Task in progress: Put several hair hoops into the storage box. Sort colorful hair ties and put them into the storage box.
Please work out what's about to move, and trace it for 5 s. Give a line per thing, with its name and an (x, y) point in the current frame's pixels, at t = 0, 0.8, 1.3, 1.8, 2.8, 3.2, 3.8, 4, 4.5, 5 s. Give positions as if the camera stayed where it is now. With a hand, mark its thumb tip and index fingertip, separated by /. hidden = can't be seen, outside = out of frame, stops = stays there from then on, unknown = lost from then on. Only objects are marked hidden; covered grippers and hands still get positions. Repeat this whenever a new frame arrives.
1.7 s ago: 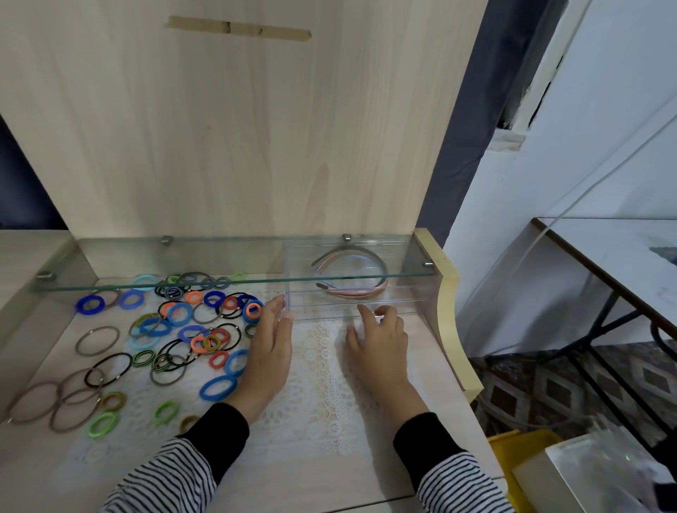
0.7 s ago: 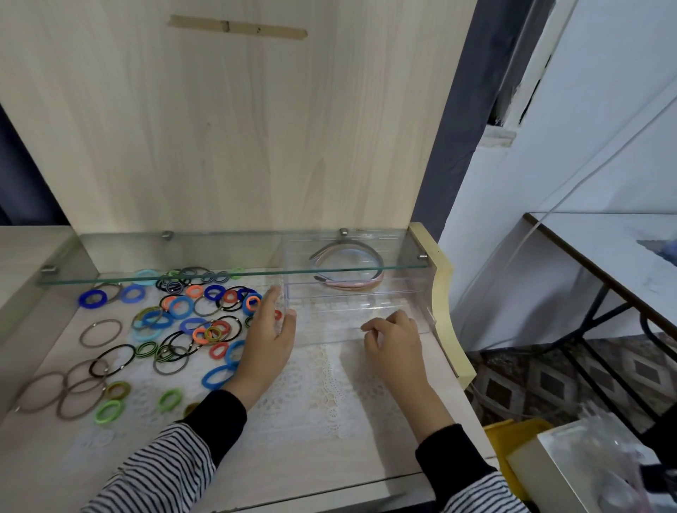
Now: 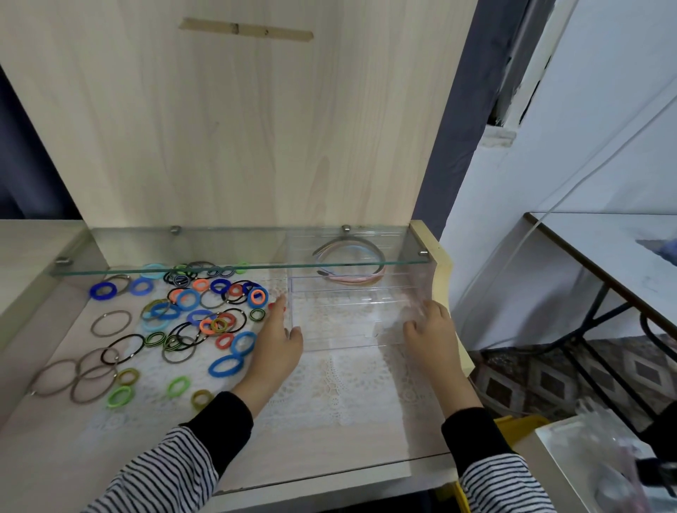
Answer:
clear plastic drawer: (362, 323) (362, 337) stops
blue hair tie: (243, 343) (243, 343) (243, 343) (243, 343) (244, 342) (292, 316) (312, 358) stops
blue hair tie: (225, 365) (225, 365) (225, 365) (225, 365) (227, 366) (228, 360) (299, 321) (312, 325) (314, 339) (313, 340)
left hand: (295, 327)/(282, 293) (295, 347)/(286, 316) (298, 346)/(290, 317) (288, 340)/(290, 312) (212, 382)/(221, 373) (214, 367)/(220, 364) (289, 324)/(294, 323) (305, 323)/(308, 324) (310, 331)/(308, 339) (269, 323)/(278, 315)
right hand: (414, 323)/(422, 304) (421, 337)/(431, 317) (426, 339)/(430, 323) (415, 332)/(434, 307) (258, 340)/(251, 334) (297, 320)/(295, 321) (312, 352)/(313, 358) (343, 324)/(331, 330) (349, 318)/(339, 322) (323, 314)/(317, 307)

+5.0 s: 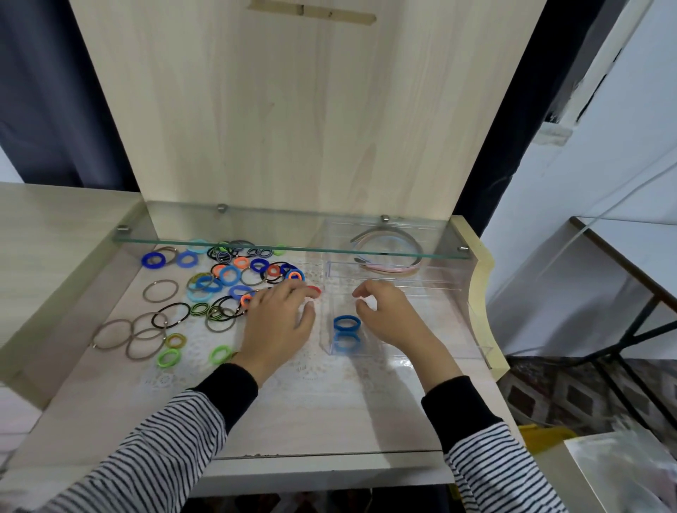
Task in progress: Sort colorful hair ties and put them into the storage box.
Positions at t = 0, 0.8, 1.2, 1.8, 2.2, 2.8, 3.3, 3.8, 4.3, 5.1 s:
red hair tie: (265, 319) (267, 322) (312, 302) (368, 336) stops
orange hair tie: (248, 301) (249, 302) (248, 296) (312, 295) (371, 320) stops
red hair tie: (264, 298) (264, 298) (264, 298) (264, 298) (264, 298) hidden hidden hidden (313, 292) (386, 339)
olive hair tie: (258, 303) (258, 303) (258, 303) (258, 303) (258, 303) hidden hidden hidden (264, 295) (378, 314)
left hand: (308, 304)/(315, 297) (244, 310)/(246, 300) (245, 304)/(245, 301) (309, 299)/(307, 301) (370, 317)/(370, 317) (275, 303)/(278, 291) (256, 305)/(252, 304) (251, 309)/(248, 308) (273, 296)/(273, 300) (378, 314)/(374, 312)
right hand: (360, 300)/(354, 293) (255, 325)/(266, 312) (312, 307)/(313, 310) (371, 322)/(372, 328) (394, 307)/(394, 313) (326, 288)/(323, 283) (269, 301)/(270, 301) (263, 303)/(268, 297) (311, 292)/(319, 301) (391, 330)/(399, 340)

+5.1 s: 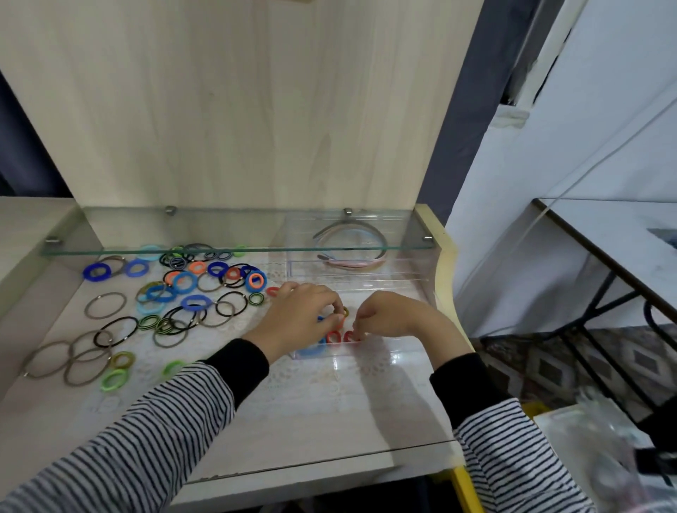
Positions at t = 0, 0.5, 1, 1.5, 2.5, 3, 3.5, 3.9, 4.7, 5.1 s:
olive hair tie: (343, 312) (353, 324) stops
thin black hair tie: (232, 304) (232, 304) (231, 304) (230, 304) (345, 300) (383, 320) (381, 336) stops
thin brown hair tie: (216, 314) (216, 314) (215, 315) (214, 316) (292, 295) (353, 296) (380, 307) stops
left hand: (342, 312)/(339, 310) (347, 309)/(354, 309) (240, 310)/(237, 296) (220, 330)/(217, 329) (285, 293)/(284, 295) (351, 298)/(349, 299) (380, 308)/(379, 306) (348, 302)/(351, 300) (188, 326)/(187, 313) (186, 330)/(183, 327)
right hand: (356, 327)/(365, 338) (374, 303)/(373, 308) (278, 286)/(273, 279) (251, 306)/(243, 299) (351, 291)/(349, 295) (390, 313)/(387, 319) (403, 310)/(398, 319) (387, 309)/(384, 317) (261, 315)/(256, 299) (265, 316)/(258, 296)

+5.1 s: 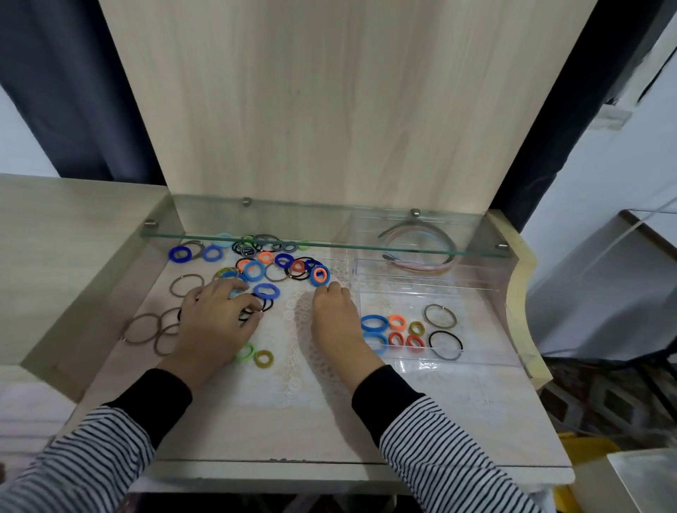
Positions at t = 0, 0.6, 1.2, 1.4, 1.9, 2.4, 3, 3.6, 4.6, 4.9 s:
dark green hair tie: hidden (326, 299) (433, 296) (451, 309) (465, 320) (465, 323) stops
thin black hair tie: (252, 308) (293, 296) (386, 295) (388, 297) (386, 303) stops
red hair tie: (340, 291) (340, 291) (340, 291) (340, 291) (340, 291) (340, 291) (336, 295) (334, 298) (468, 339) (468, 340)
periwinkle hair tie: (266, 291) (266, 291) (266, 291) (266, 291) (266, 291) (270, 295) (276, 299) (310, 291) (419, 311) (419, 311)
left hand: (257, 316)/(252, 313) (292, 292)/(289, 295) (380, 303)/(379, 300) (386, 303)/(384, 300) (367, 298)/(374, 292) (306, 304)/(306, 289) (274, 306)/(272, 298) (304, 295)/(302, 295) (398, 298)/(400, 297) (338, 299)/(339, 292)
right hand: (329, 311)/(323, 290) (334, 297)/(329, 298) (440, 299)/(436, 301) (463, 309)/(457, 312) (478, 324)/(465, 327) (408, 294)/(403, 292) (322, 310)/(318, 300) (336, 298)/(333, 296) (462, 322)/(470, 333) (400, 304)/(395, 303)

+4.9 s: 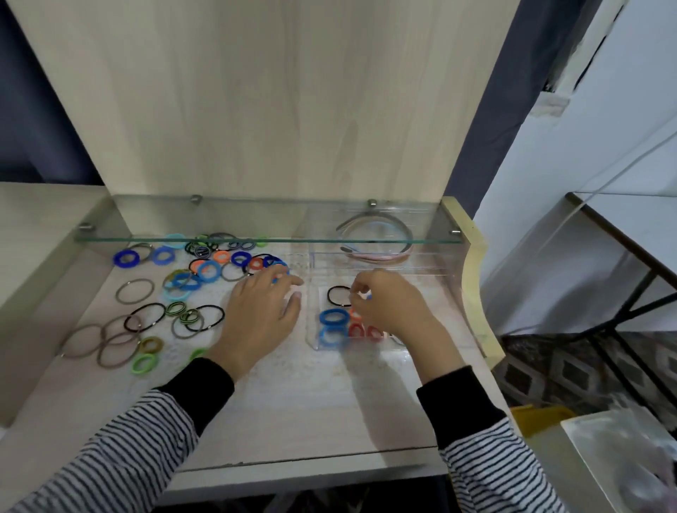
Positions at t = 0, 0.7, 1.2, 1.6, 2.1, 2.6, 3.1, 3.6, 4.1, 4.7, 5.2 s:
thin black hair tie: (205, 318) (205, 318) (215, 323) (260, 309) (386, 269) (438, 301) (443, 321) stops
thin brown hair tie: (187, 326) (187, 326) (188, 329) (244, 289) (350, 265) (411, 287) (427, 295) stops
dark green hair tie: (190, 316) (190, 316) (190, 316) (190, 316) (190, 316) (190, 316) (190, 316) (190, 316) (190, 316) (226, 331) (365, 294)
light green hair tie: (200, 355) (200, 355) (200, 355) (200, 355) (200, 355) (200, 355) (200, 355) (200, 355) (200, 355) (201, 342) (334, 298)
left hand: (293, 294)/(296, 287) (169, 321)/(170, 315) (186, 311)/(183, 311) (237, 278)/(230, 280) (348, 266)/(341, 266) (411, 290)/(408, 288) (412, 291)/(424, 284) (283, 308)/(290, 294) (190, 350)/(194, 340) (195, 350)/(195, 347) (327, 302)/(325, 301)
right hand: (356, 295)/(352, 294) (223, 319)/(212, 303) (231, 319)/(228, 316) (275, 300)/(271, 298) (400, 263)/(397, 266) (456, 295)/(452, 290) (453, 308)/(455, 317) (322, 299)/(318, 291) (245, 323)/(238, 312) (250, 328)/(246, 324) (374, 296)/(369, 293)

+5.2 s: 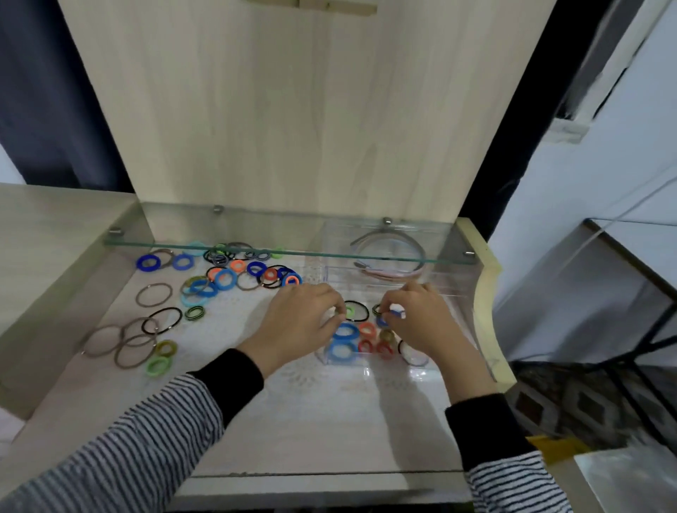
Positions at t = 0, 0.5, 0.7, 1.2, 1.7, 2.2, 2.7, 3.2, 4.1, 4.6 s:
dark green hair tie: (379, 310) (406, 332) stops
light green hair tie: (347, 312) (379, 313) stops
olive hair tie: (230, 368) (230, 368) (230, 368) (230, 368) (230, 368) (226, 369) (311, 329) (406, 337) (404, 344) (404, 344)
light green hair tie: (158, 366) (158, 366) (158, 366) (153, 366) (148, 366) (146, 367) (286, 318) (345, 315) stops
left hand: (340, 315)/(338, 314) (373, 309)/(375, 306) (346, 307)/(352, 301) (222, 333)/(230, 322) (160, 370)/(159, 353) (149, 374)/(150, 372) (281, 323)/(277, 321) (348, 314)/(342, 314) (208, 330)/(210, 314) (161, 361)/(157, 346)
right hand: (386, 313)/(381, 310) (409, 325)/(399, 322) (382, 318)/(378, 311) (259, 341)/(256, 331) (212, 376)/(222, 349) (228, 370)/(227, 363) (317, 330)/(313, 324) (409, 341)/(408, 342) (275, 320)/(275, 307) (212, 321)/(201, 304)

